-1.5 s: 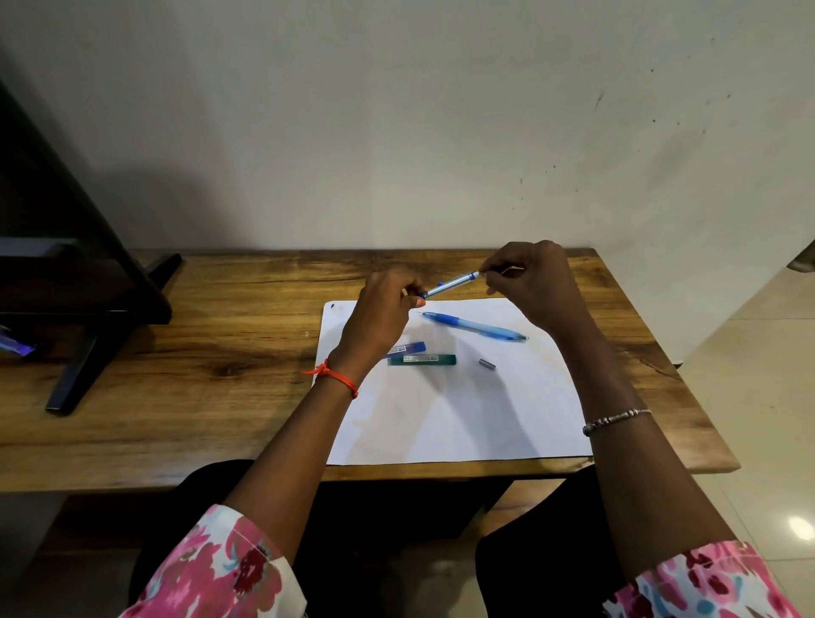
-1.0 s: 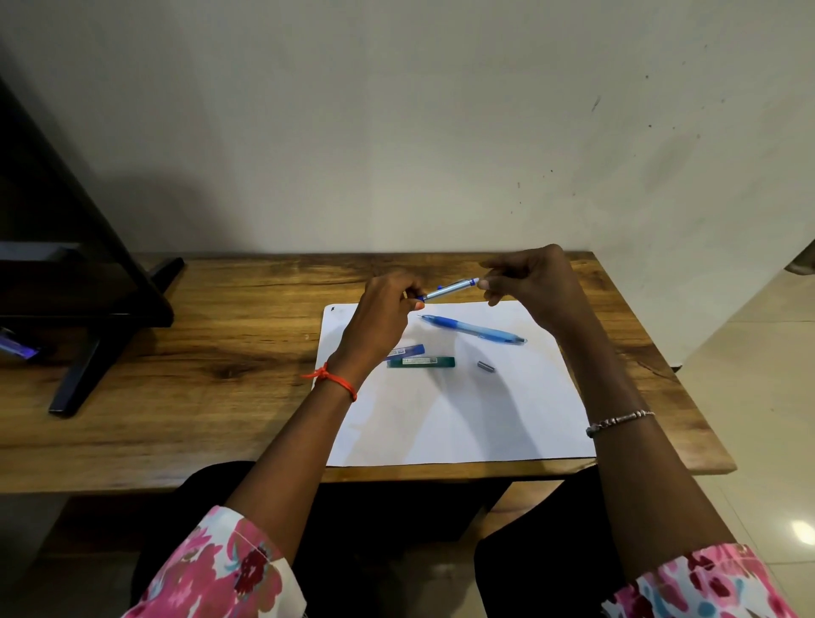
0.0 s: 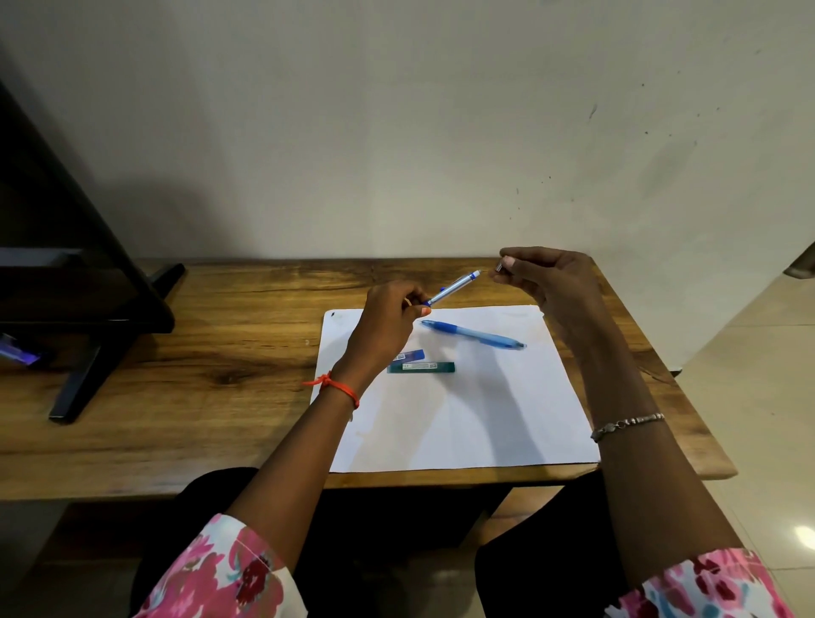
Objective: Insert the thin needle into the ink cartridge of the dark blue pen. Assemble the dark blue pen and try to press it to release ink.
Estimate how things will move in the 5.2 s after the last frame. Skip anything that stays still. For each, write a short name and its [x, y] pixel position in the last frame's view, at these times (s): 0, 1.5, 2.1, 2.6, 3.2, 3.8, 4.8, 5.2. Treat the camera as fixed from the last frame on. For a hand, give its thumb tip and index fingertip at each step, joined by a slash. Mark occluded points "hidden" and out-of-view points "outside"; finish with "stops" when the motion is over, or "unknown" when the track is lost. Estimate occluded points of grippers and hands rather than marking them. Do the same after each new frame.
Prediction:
dark blue and silver pen: [432, 301] [439, 301] [443, 302] [503, 266] [533, 212] [528, 224] [531, 240] [532, 241]
small silver pen cap: [499, 268] [485, 272] [482, 273] [537, 206] [584, 146] [576, 158] [579, 184] [581, 185]
left hand: [425, 305]/[426, 303] [431, 308]/[434, 304] [439, 306]/[439, 303] [442, 282]/[461, 296] [458, 297]/[474, 299] [457, 296]/[475, 299] [475, 364]/[463, 360] [476, 370]/[465, 367]
right hand: [506, 264]/[500, 251] [493, 270]/[489, 258] [487, 265]/[484, 268] [547, 200]/[512, 234] [581, 143]/[550, 189] [575, 156]/[535, 193] [578, 181]/[541, 209] [580, 182]/[545, 210]

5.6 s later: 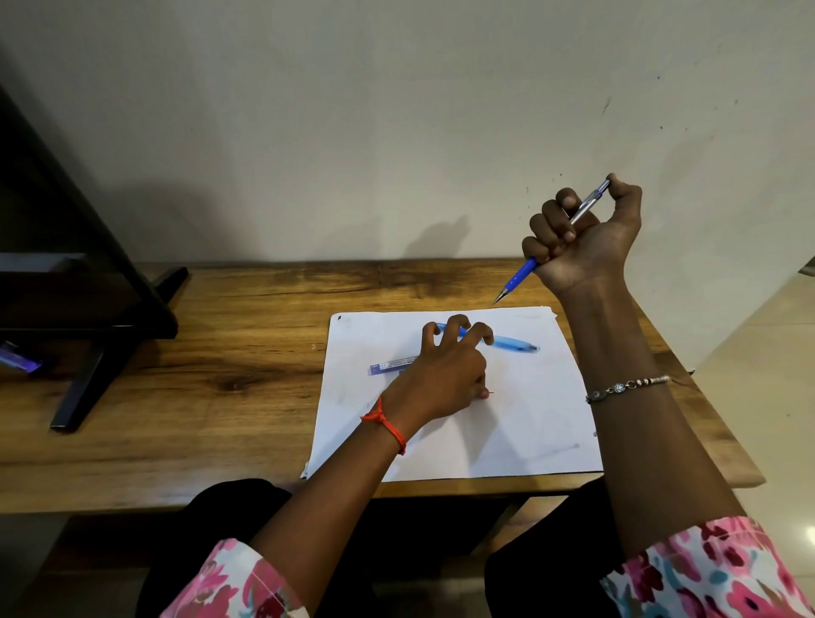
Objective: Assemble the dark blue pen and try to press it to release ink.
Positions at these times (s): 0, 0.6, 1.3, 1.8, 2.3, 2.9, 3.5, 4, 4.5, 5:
dark blue and silver pen: [553, 242] [532, 254] [433, 330] [425, 327] [421, 331] [423, 334] [416, 333] [419, 325] stops
small silver pen cap: [605, 183] [541, 184] [447, 272] [452, 271] [466, 260] hidden hidden hidden hidden hidden
thin dark needle: [486, 392] [452, 343] hidden hidden hidden [450, 317] [443, 316] [440, 318] [467, 244] [469, 230]
left hand: [490, 387]/[481, 379] [466, 298]/[475, 311] [435, 274]/[458, 283] [438, 274]/[455, 285] [434, 278]/[451, 290] [440, 280]/[459, 295] [433, 280]/[453, 293] [430, 277]/[439, 287] [439, 273]/[444, 277] [445, 265]/[458, 265]
right hand: [603, 182]/[567, 209] [542, 186]/[521, 199] [447, 262]/[445, 269] [452, 262]/[449, 268] [464, 253]/[457, 264] [454, 270]/[456, 278] [475, 261]/[469, 263] [436, 308]/[450, 316] [462, 261]/[465, 271] [464, 244]/[461, 246]

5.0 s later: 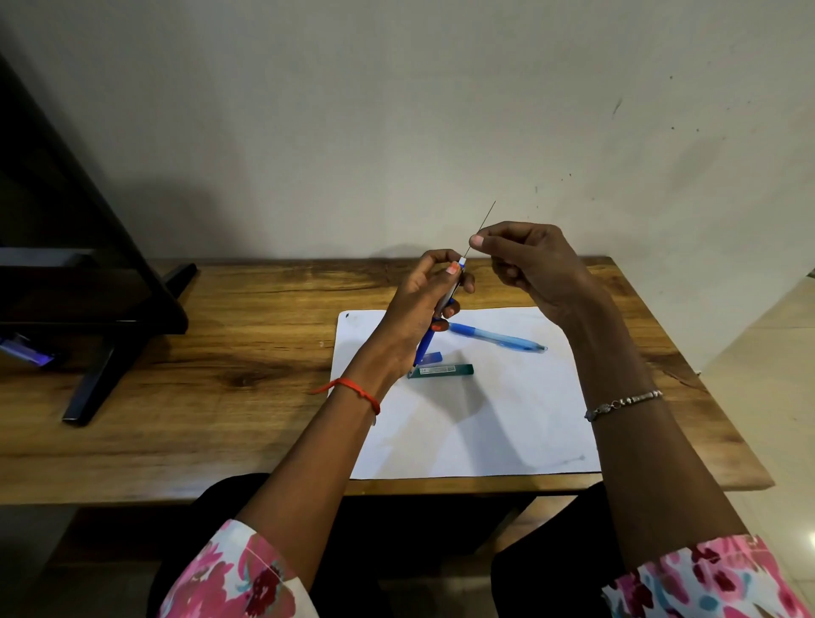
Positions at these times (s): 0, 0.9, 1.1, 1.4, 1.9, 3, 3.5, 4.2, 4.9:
small silver pen cap: hidden hidden hidden hidden hidden hidden [479, 252] [474, 253] [465, 267]
right hand: [474, 243]/[471, 245] [494, 251]/[473, 238] [494, 244]/[479, 232] [488, 244]/[475, 242] [482, 248]/[474, 245] [472, 261]/[470, 250] [476, 255]/[470, 239] [476, 242]/[467, 233] [460, 256]/[454, 254]

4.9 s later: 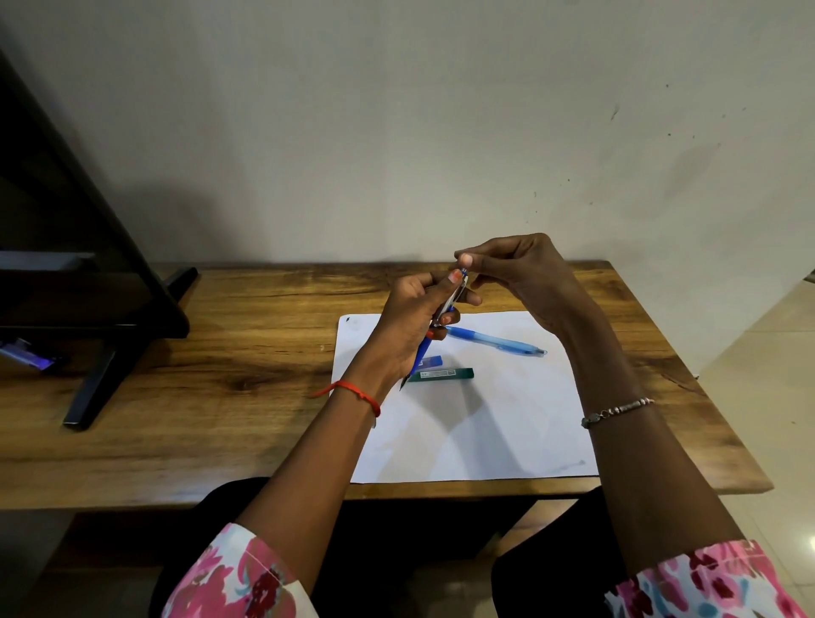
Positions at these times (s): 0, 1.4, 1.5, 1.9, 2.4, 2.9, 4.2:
dark blue and silver pen: [434, 327] [559, 268] [560, 269] [557, 270] [559, 269] [558, 271] [502, 276]
small silver pen cap: [465, 271] [621, 230] [624, 228] [621, 231] [623, 230] [625, 234] [554, 266]
left hand: [458, 269]/[468, 282] [474, 326]/[495, 320] [474, 327]/[494, 321] [477, 322]/[495, 322] [473, 315]/[495, 321] [471, 318]/[494, 321] [464, 289]/[470, 277]
right hand: [460, 260]/[454, 258] [613, 217]/[596, 240] [613, 215]/[596, 240] [613, 216]/[597, 238] [611, 218]/[597, 239] [614, 223]/[597, 242] [553, 255]/[547, 255]

